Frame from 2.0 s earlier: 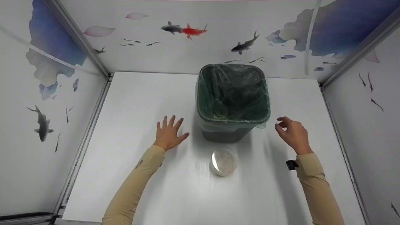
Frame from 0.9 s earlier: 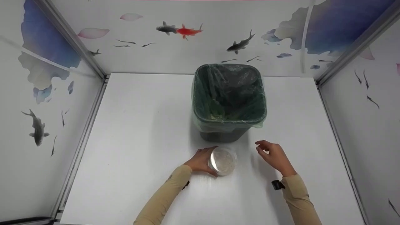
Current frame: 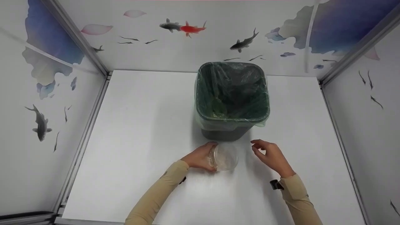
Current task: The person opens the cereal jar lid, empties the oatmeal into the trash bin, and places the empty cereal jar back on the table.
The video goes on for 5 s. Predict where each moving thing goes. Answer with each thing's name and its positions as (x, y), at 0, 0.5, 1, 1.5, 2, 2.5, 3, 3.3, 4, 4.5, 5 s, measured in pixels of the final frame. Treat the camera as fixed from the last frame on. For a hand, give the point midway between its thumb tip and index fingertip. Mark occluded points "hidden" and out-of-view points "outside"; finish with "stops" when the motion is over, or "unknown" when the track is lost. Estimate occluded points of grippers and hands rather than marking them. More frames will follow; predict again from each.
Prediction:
clear plastic cereal jar: (221, 157) (217, 157) (216, 159) (216, 158) (217, 158) (219, 163) (220, 160) (219, 158) (220, 162) (219, 166) (219, 162)
round translucent jar lid: (226, 156) (230, 156) (231, 159) (228, 158) (226, 159) (230, 163) (231, 161) (231, 158) (233, 163) (231, 167) (232, 162)
left hand: (220, 157) (223, 156) (223, 159) (223, 158) (224, 159) (228, 164) (230, 161) (228, 158) (230, 162) (229, 169) (229, 162)
right hand: (254, 146) (233, 154) (227, 159) (225, 162) (225, 167) (228, 172) (228, 167) (227, 155) (230, 170) (232, 175) (230, 169)

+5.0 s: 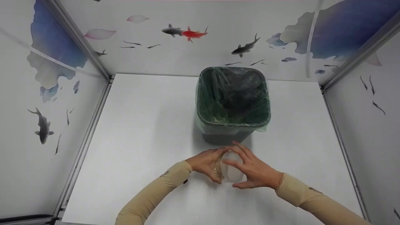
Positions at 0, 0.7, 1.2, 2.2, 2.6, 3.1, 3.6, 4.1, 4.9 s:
clear plastic cereal jar: (220, 167) (219, 164) (218, 168) (209, 165) (205, 159) (202, 156) (199, 149) (193, 147) (184, 138)
round translucent jar lid: (233, 167) (231, 165) (230, 168) (240, 165) (259, 152) (271, 143) stops
left hand: (229, 167) (226, 165) (226, 168) (212, 165) (207, 160) (202, 156) (200, 150) (194, 148) (186, 139)
right hand: (230, 174) (228, 163) (227, 172) (240, 170) (257, 157) (271, 144) (268, 144) (268, 133) (271, 100)

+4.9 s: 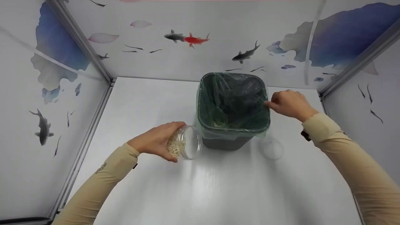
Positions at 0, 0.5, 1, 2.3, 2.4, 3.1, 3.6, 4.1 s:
clear plastic cereal jar: (184, 142) (188, 128) (191, 105) (195, 93) (195, 93) (196, 93) (197, 88) (199, 89)
left hand: (186, 144) (188, 129) (191, 108) (197, 94) (198, 95) (200, 94) (201, 89) (203, 90)

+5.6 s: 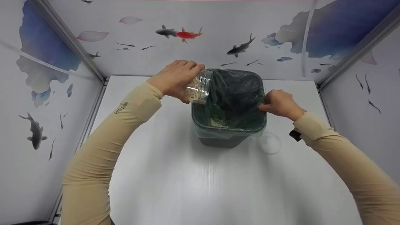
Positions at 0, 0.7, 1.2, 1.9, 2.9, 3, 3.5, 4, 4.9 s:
clear plastic cereal jar: (196, 86) (196, 87) (196, 87) (197, 88) (199, 87) (199, 87) (203, 85) (203, 85) (207, 85)
right hand: (267, 109) (264, 104) (262, 100) (261, 105) stops

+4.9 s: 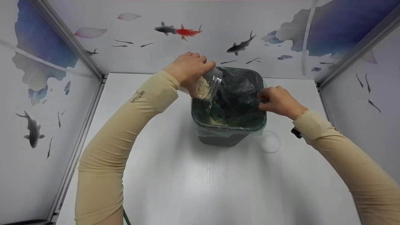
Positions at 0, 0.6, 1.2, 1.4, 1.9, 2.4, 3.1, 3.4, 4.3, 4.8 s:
clear plastic cereal jar: (206, 83) (207, 82) (212, 84) (214, 84) stops
left hand: (207, 84) (209, 82) (212, 85) (214, 85) (216, 86) (216, 87) stops

